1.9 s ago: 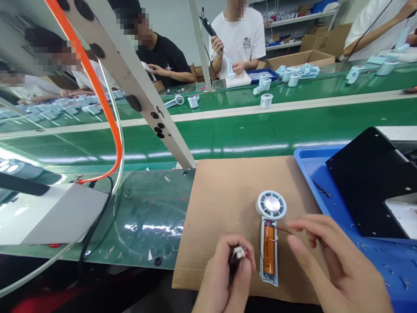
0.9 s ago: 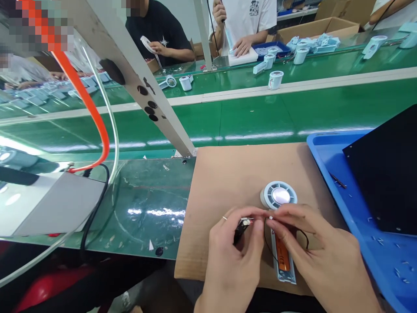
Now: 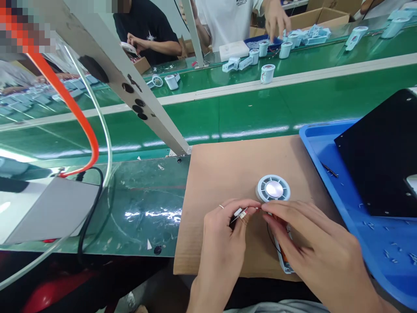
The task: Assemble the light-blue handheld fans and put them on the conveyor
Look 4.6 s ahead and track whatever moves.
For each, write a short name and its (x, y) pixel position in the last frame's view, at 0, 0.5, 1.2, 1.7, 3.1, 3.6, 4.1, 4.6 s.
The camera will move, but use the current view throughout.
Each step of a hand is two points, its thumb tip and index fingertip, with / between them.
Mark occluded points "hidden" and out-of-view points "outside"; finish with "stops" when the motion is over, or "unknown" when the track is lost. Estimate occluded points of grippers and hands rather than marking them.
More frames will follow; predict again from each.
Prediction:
black circuit board: (237, 217) (232, 228) (230, 225) (231, 224) (231, 219) (227, 224) (228, 225) (230, 225)
left hand: (248, 206)/(262, 209) (246, 213)/(258, 219) (229, 218)/(235, 216) (234, 226)/(233, 220) (230, 220)/(234, 207) (238, 218)/(237, 216) (255, 235)/(237, 210) (232, 220)/(241, 215)
right hand: (277, 212)/(264, 212) (262, 214)/(251, 215) (250, 215)/(248, 226) (249, 217)/(243, 226) (279, 242)/(273, 227) (285, 237)/(276, 230) (257, 209)/(255, 209) (256, 215)/(251, 214)

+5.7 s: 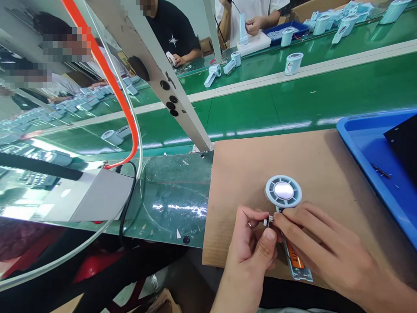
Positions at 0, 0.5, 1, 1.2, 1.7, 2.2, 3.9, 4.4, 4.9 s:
light-blue handheld fan: (287, 213) (287, 213) (287, 213) (287, 213) (287, 213) (287, 213) (314, 225) (312, 215) (320, 220)
black circuit board: (267, 223) (265, 234) (256, 220) (256, 218) (260, 225) (270, 232) (373, 250) (350, 227) (337, 213)
left hand: (279, 227)/(265, 226) (282, 238)/(261, 235) (263, 220)/(260, 217) (258, 216)/(259, 213) (266, 226)/(260, 222) (279, 237)/(266, 231) (311, 228)/(309, 193) (311, 208)/(312, 209) (316, 217)/(309, 216)
right hand: (294, 231)/(278, 224) (291, 237)/(270, 232) (324, 230)/(305, 223) (300, 249)/(296, 237) (263, 240)/(269, 217) (292, 232)/(277, 235) (332, 226)/(322, 224) unknown

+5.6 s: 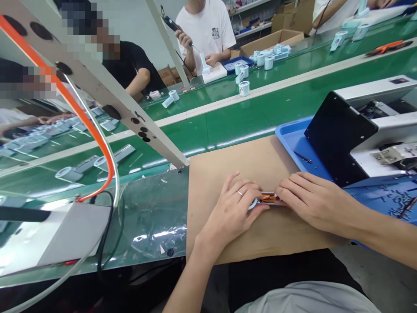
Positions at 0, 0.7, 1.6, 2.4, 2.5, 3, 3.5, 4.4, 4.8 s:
light-blue handheld fan: (263, 199) (257, 197) (260, 201) (254, 199) (255, 200) (255, 202) (265, 205) (258, 201) (258, 200)
black circuit board: (279, 197) hidden (271, 185) (272, 191) (271, 189) (279, 191) (287, 194) (278, 198) (280, 200)
left hand: (267, 202)/(264, 199) (253, 203)/(261, 203) (251, 203)/(266, 204) (251, 206)/(263, 204) (253, 205)/(257, 206) (246, 206)/(261, 206) (247, 206)/(261, 207) (251, 206)/(264, 205) (251, 207)/(265, 207)
right hand: (284, 194)/(279, 196) (269, 197)/(267, 199) (259, 190)/(255, 196) (267, 196)/(263, 204) (267, 195)/(261, 205) (269, 198)/(260, 206) (276, 193)/(272, 191) (266, 198)/(266, 201) (268, 196)/(271, 201)

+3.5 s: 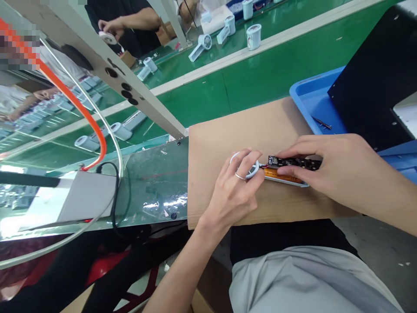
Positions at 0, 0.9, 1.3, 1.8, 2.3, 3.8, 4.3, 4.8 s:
light-blue handheld fan: (267, 174) (260, 170) (260, 169) (259, 173) (259, 173) (256, 177) stops
black circuit board: (295, 163) (284, 167) (286, 169) (284, 177) (284, 177) (270, 193) stops
left hand: (247, 175)/(263, 177) (251, 176)/(267, 174) (252, 177)/(267, 176) (258, 179)/(253, 153) (263, 174)/(253, 155) (254, 184)/(244, 145) (253, 185)/(246, 147) (256, 182)/(230, 146)
right hand: (282, 161)/(277, 161) (270, 166)/(269, 171) (272, 164)/(275, 171) (274, 167)/(270, 172) (275, 174)/(268, 174) (259, 175)/(271, 190) (258, 177)/(272, 181) (259, 178)/(270, 183)

